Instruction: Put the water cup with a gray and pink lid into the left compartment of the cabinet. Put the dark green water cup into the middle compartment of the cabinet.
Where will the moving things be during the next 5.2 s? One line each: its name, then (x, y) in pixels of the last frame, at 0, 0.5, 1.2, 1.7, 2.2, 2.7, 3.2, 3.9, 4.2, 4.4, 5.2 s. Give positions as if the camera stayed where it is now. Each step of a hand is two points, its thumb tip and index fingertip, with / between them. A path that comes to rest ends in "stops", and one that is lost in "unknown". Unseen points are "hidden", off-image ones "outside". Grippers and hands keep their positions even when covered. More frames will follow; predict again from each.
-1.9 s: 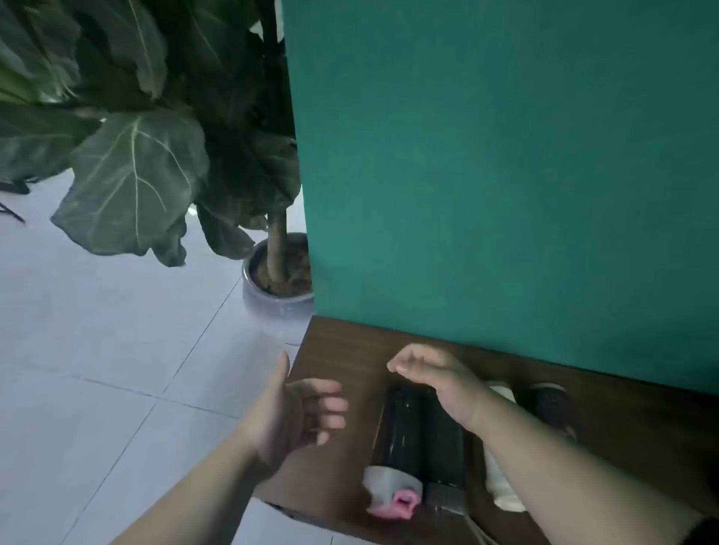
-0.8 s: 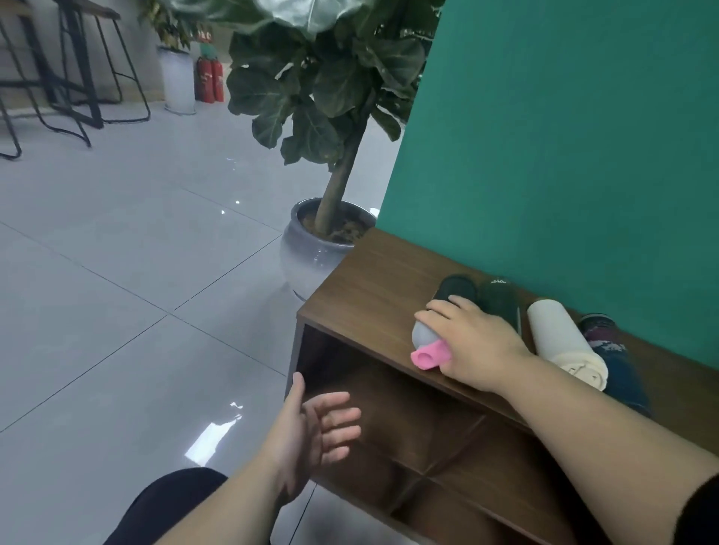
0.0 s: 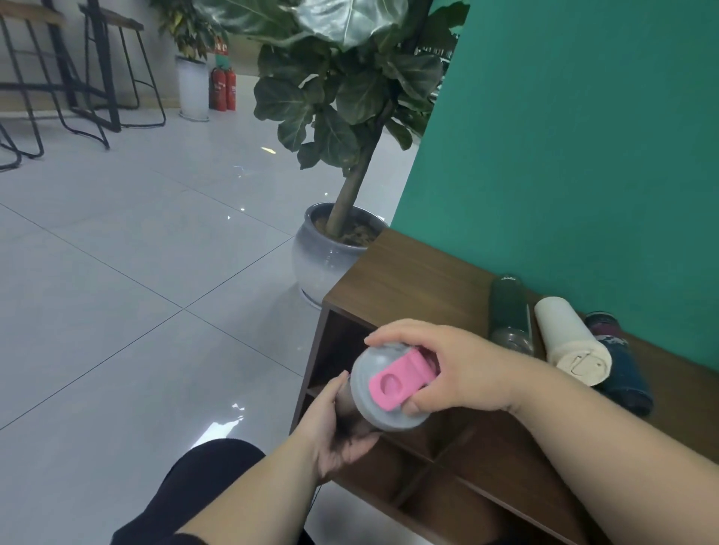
shaker bottle with gray and pink lid: (382, 391) (372, 384) (357, 365) (350, 359) (351, 359) (352, 367) stops
dark green bottle with strap: (510, 318) (510, 318) (510, 318) (510, 318) (510, 318) (510, 318) (509, 316) (454, 406) (434, 439) (434, 415) (426, 400)
left hand: (358, 377)/(372, 397) (340, 385)/(351, 393) (319, 378)/(346, 384) (305, 367)/(330, 382) (308, 368)/(327, 385) (359, 388)/(380, 409) (389, 393)/(412, 418) (398, 388)/(418, 403) (419, 419)/(425, 445) (391, 408)/(418, 440) (381, 388)/(412, 410)
right hand: (405, 406)/(366, 341) (345, 397)/(401, 348) (337, 383)/(374, 343) (332, 374)/(365, 345) (334, 376)/(367, 346) (406, 408)/(407, 369) (491, 354)/(516, 319) (475, 429)/(492, 376) (417, 458)/(441, 409) (414, 424)/(439, 397) (407, 394)/(431, 394)

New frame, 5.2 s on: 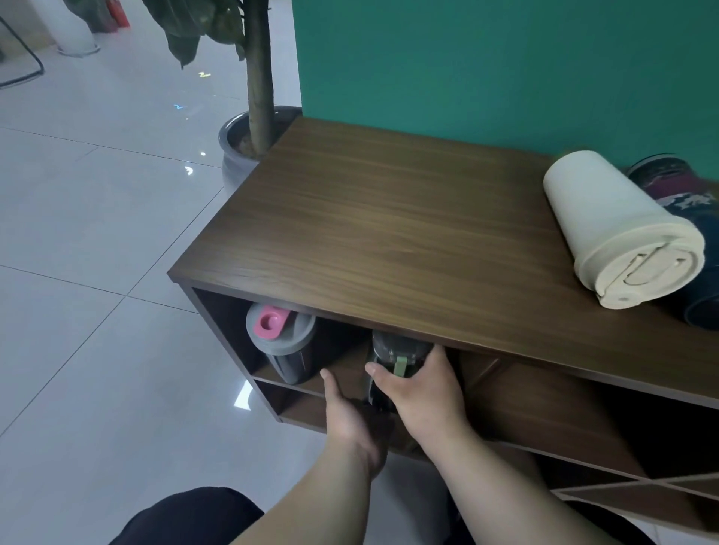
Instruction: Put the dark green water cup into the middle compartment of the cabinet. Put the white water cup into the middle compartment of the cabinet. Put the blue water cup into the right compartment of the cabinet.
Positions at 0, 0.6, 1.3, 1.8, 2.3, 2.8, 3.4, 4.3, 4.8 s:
white lidded tumbler: (620, 228) (620, 228) (601, 212) outside (564, 481) (537, 415) (528, 401) stops
blue patterned thermos: (691, 225) (691, 225) (691, 225) (691, 225) (691, 225) (691, 225) (691, 225) (716, 248) outside
left hand: (333, 360)/(388, 371) (373, 411)/(398, 435) (464, 429)/(487, 459) (484, 407)/(528, 425) (509, 433)/(528, 452) (484, 406)/(516, 423) (477, 387)/(518, 405) (542, 455)/(563, 480) (601, 457)/(665, 530)
right hand: (364, 368)/(402, 352) (406, 474)/(430, 394) (565, 262)/(652, 182) outside outside/(652, 435) (533, 435)/(569, 393) (516, 410)/(552, 374) outside outside

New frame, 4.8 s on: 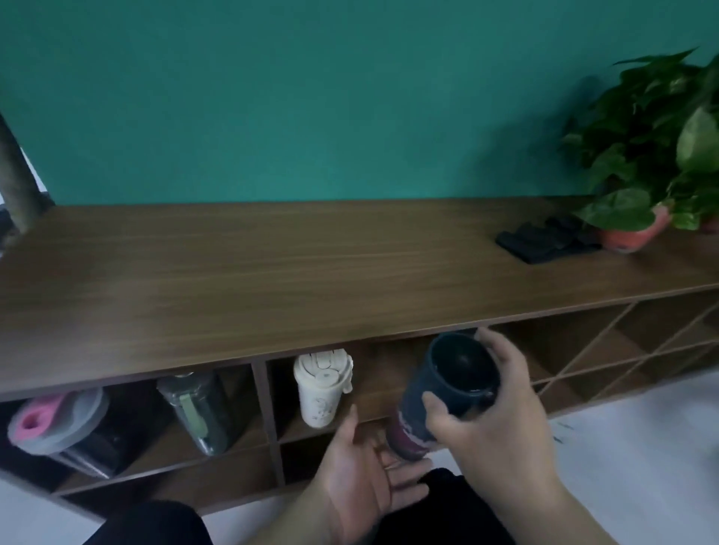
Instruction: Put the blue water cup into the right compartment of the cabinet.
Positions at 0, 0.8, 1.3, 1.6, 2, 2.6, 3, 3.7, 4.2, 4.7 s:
dark green bottle with strap: (200, 411) (200, 411) (200, 411) (200, 411) (200, 411) (200, 411) (200, 411) (200, 411) (194, 409) (182, 409)
blue patterned thermos: (443, 393) (396, 383) (396, 375) stops
left hand: (356, 404)/(407, 433) (370, 384)/(397, 385) unknown
right hand: (416, 408)/(469, 327) (392, 383)/(403, 353) (391, 376)/(403, 354) (390, 376)/(403, 351) (388, 398)/(403, 362) (352, 420)/(359, 382) (329, 407)/(333, 362) (229, 474)/(238, 424) (191, 440)/(211, 389) (126, 518)/(153, 474)

